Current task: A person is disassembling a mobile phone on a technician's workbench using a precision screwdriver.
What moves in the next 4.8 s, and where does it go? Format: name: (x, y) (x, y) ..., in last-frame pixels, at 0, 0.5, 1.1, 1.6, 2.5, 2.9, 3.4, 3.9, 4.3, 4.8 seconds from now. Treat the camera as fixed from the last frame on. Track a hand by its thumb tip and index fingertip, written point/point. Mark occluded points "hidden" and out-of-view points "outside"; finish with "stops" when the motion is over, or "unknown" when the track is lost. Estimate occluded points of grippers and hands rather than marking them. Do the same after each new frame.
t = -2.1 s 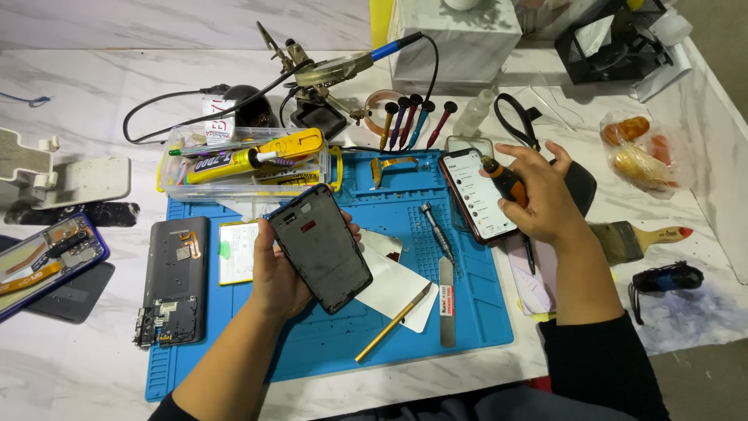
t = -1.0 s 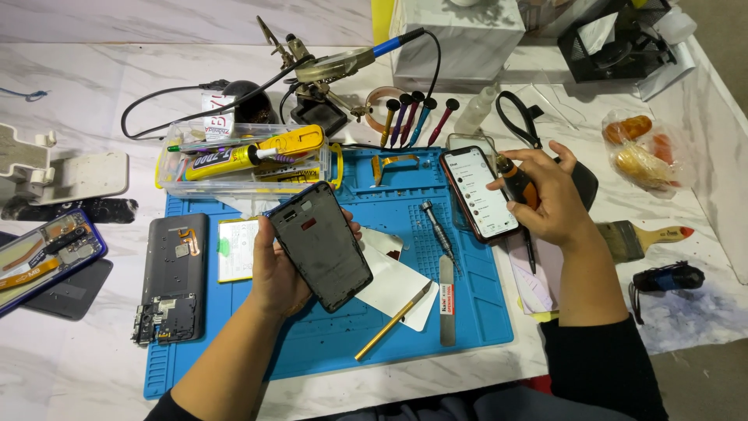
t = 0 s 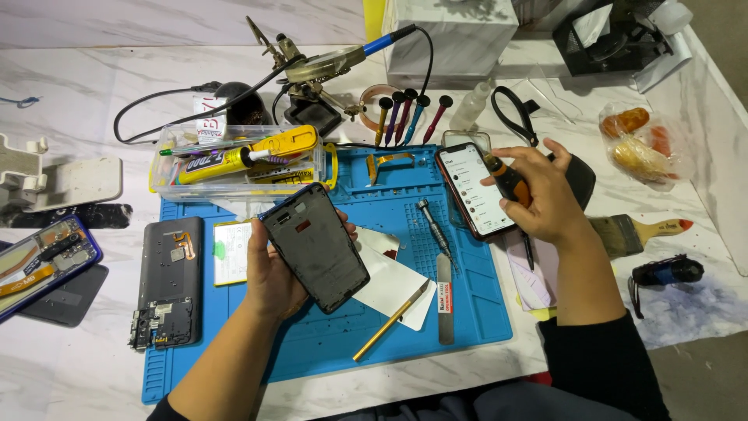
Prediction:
dark gray phone frame: (314, 247) (313, 247) (313, 249) (313, 249) (310, 247) (300, 244) (276, 242) (253, 240) (252, 242) (277, 247)
orange and black electric rotary tool: (512, 185) (503, 154) (497, 155) (513, 165) (523, 202) (469, 227) (398, 278) (386, 298) (382, 301) (387, 295)
left hand: (251, 226)/(336, 210) (254, 225)/(333, 208) (253, 225)/(332, 206) (253, 226)/(332, 207) (252, 224)/(332, 210) (230, 219)/(319, 195) (190, 224)/(276, 185) (146, 236)/(247, 175) (148, 242)/(246, 179) (187, 238)/(282, 186)
right hand: (498, 205)/(507, 198) (495, 175)/(504, 162) (492, 175)/(499, 163) (499, 184)/(507, 173) (522, 220)/(500, 204) (459, 251)/(461, 230) (398, 300)/(381, 266) (394, 319)/(370, 277) (388, 321)/(366, 279) (389, 314)/(367, 271)

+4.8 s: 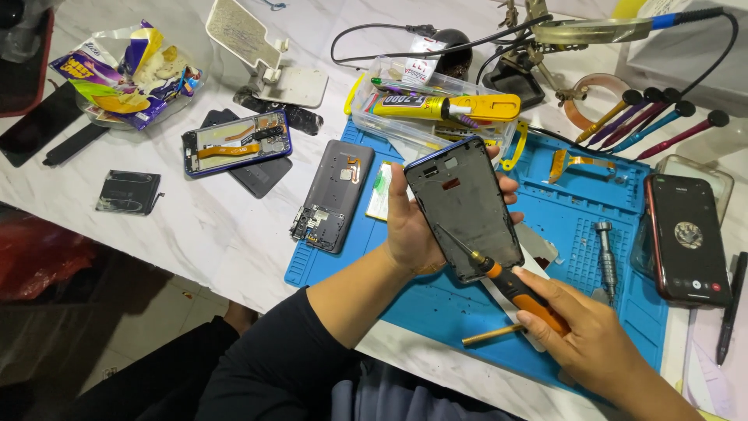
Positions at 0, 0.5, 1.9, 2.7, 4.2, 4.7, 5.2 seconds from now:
dark gray phone frame: (464, 208) (465, 210) (462, 204) (457, 200) (467, 209) (478, 225) (466, 237)
left hand: (390, 167)/(495, 151) (396, 166)/(496, 153) (388, 164)/(492, 147) (381, 161)/(481, 137) (396, 175)/(503, 159) (422, 180)/(524, 179) (417, 187)/(511, 204)
right hand: (524, 321)/(516, 269) (528, 316)/(519, 267) (529, 321)/(521, 271) (534, 320)/(525, 273) (536, 325)/(528, 280) (532, 317)/(529, 269) (530, 315)/(532, 273)

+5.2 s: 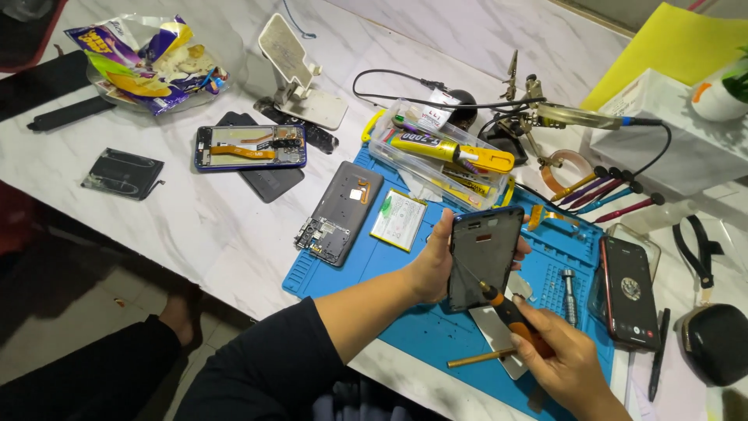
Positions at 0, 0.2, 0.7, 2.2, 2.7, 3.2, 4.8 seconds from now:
dark gray phone frame: (484, 258) (484, 258) (462, 222) (489, 249) (509, 290) (495, 279) (491, 286)
orange and black electric rotary tool: (519, 324) (521, 326) (559, 322) (716, 286) (704, 319) (588, 366) (684, 356)
left hand: (449, 210)/(522, 236) (449, 213)/(520, 238) (408, 176)/(492, 175) (436, 188)/(519, 201) (465, 224)/(550, 274) (447, 214)/(526, 236) (484, 216)/(533, 277)
right hand: (515, 340)/(520, 301) (517, 342)/(522, 303) (549, 337)/(557, 291) (727, 327)/(730, 310) (735, 368)/(735, 356) (578, 412)/(618, 375) (693, 354)/(718, 351)

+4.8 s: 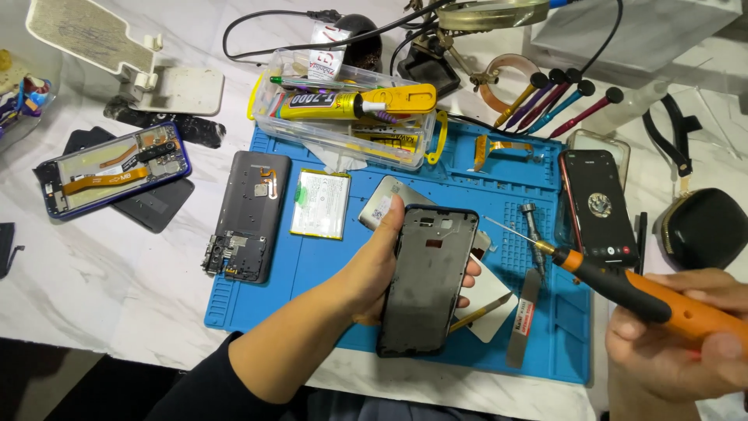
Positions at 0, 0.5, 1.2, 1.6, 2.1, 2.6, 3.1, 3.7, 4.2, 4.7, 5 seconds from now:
orange and black electric rotary tool: (666, 306) (668, 299) (667, 302) (661, 304) (655, 308) (654, 312) (652, 317) (654, 322) (655, 319) stops
left hand: (397, 196)/(476, 252) (391, 197)/(474, 240) stops
right hand: (677, 305)/(707, 290) (707, 316)/(688, 286) (687, 317)/(687, 287) (688, 324)/(681, 294) (691, 328)/(674, 289) (660, 323)/(680, 304) (668, 333)/(669, 303) (644, 319)/(686, 306) (643, 315)/(693, 303) (650, 321)/(695, 309) (644, 312)/(684, 304)

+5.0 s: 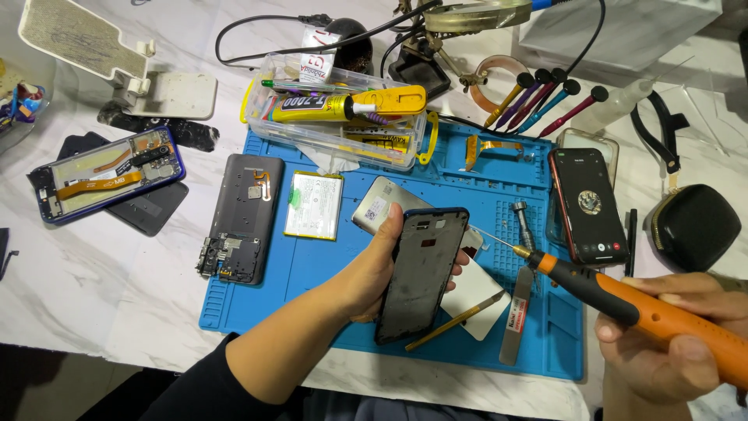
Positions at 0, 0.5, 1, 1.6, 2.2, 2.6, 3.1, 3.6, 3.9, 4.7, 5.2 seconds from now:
orange and black electric rotary tool: (643, 311) (641, 315) (640, 321) stops
right hand: (635, 307)/(675, 299) (642, 327)/(669, 312) (627, 329)/(665, 310) (602, 337)/(659, 340) (630, 330)/(674, 303) (649, 344)/(671, 306) (629, 332)/(675, 305) (631, 325)/(671, 303) (645, 334)/(650, 309) (645, 342)/(650, 314) (637, 329)/(662, 311)

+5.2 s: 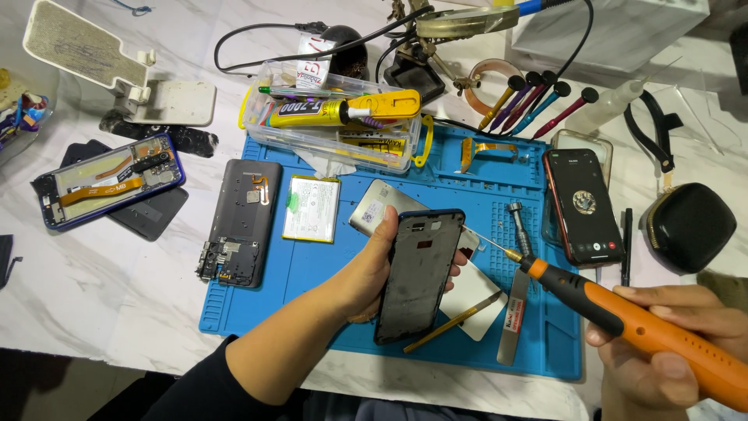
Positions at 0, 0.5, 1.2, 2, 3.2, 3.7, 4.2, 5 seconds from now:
dark gray phone frame: (418, 276) (419, 276) (419, 277) (419, 276) (425, 286) (421, 289) (424, 290) (427, 294)
orange and black electric rotary tool: (630, 322) (630, 322) (629, 320) (629, 320) (610, 320) (611, 324) (598, 321) (585, 327)
left hand: (388, 209)/(461, 238) (387, 208)/(462, 242) (387, 207)/(463, 243) (387, 208)/(463, 243) (392, 197)/(473, 244) (385, 196)/(471, 242) (389, 199)/(470, 244) (402, 206)/(474, 259)
right hand: (631, 326)/(656, 308) (609, 315)/(663, 311) (622, 322)/(657, 296) (629, 328)/(660, 298) (628, 345)/(637, 304) (623, 353)/(639, 311) (614, 348)/(621, 305) (602, 354)/(612, 312)

